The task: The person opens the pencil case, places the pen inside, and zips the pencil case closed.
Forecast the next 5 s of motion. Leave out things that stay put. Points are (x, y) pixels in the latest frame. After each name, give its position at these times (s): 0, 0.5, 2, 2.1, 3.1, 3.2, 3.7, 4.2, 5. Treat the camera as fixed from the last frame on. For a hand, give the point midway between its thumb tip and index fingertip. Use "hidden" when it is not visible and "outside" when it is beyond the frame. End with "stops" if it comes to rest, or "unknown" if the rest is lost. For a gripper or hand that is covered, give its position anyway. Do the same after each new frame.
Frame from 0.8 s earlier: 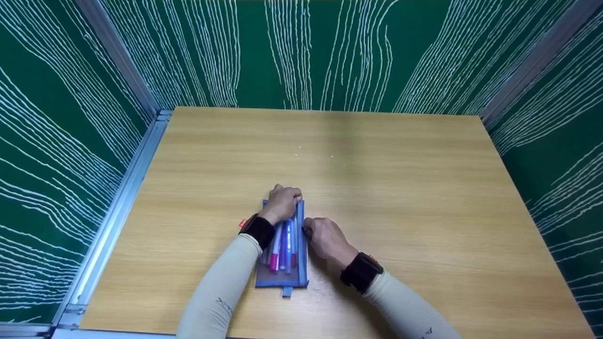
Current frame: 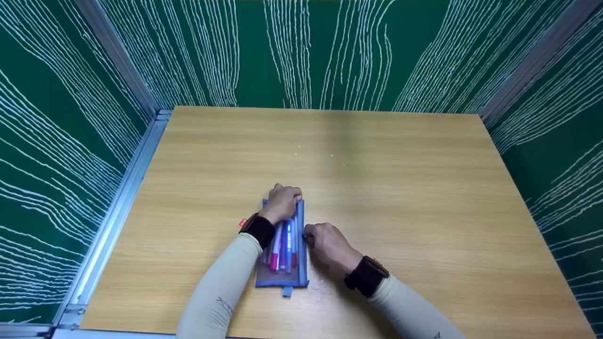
right hand: (323, 239) (329, 245) (327, 263) (326, 264) (330, 272) (331, 273) (330, 281) (330, 281) (323, 260)

